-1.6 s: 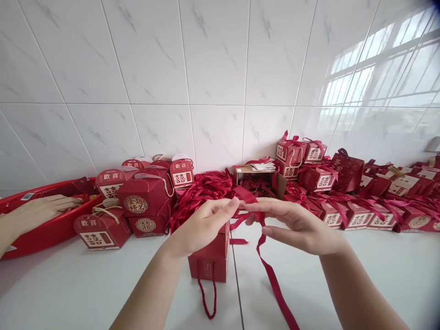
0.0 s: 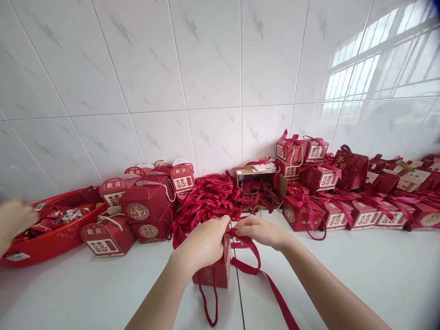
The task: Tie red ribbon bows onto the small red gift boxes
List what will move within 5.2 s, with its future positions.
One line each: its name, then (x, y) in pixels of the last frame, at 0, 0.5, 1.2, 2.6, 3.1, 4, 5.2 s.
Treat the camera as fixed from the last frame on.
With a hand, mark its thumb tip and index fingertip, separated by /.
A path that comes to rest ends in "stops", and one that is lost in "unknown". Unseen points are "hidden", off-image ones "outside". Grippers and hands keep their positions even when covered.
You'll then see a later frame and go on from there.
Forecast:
small red gift box with cord handle: (214, 266) (212, 263) (209, 265) (223, 259) (233, 270) (233, 270) (227, 261)
long red satin ribbon: (256, 266) (252, 269) (239, 270) (273, 269) (262, 269) (258, 270) (251, 231)
left hand: (221, 242)/(228, 238) (218, 237)/(221, 240) (221, 214)/(222, 225) (216, 226)/(214, 226) (224, 233)/(225, 234) (222, 229)/(215, 236) (191, 242)/(189, 237)
right hand: (238, 234)/(251, 237) (233, 236)/(243, 244) (228, 224)/(231, 232) (301, 203)/(310, 230) (235, 233)/(243, 243) (230, 228)/(243, 241) (268, 229)/(279, 238)

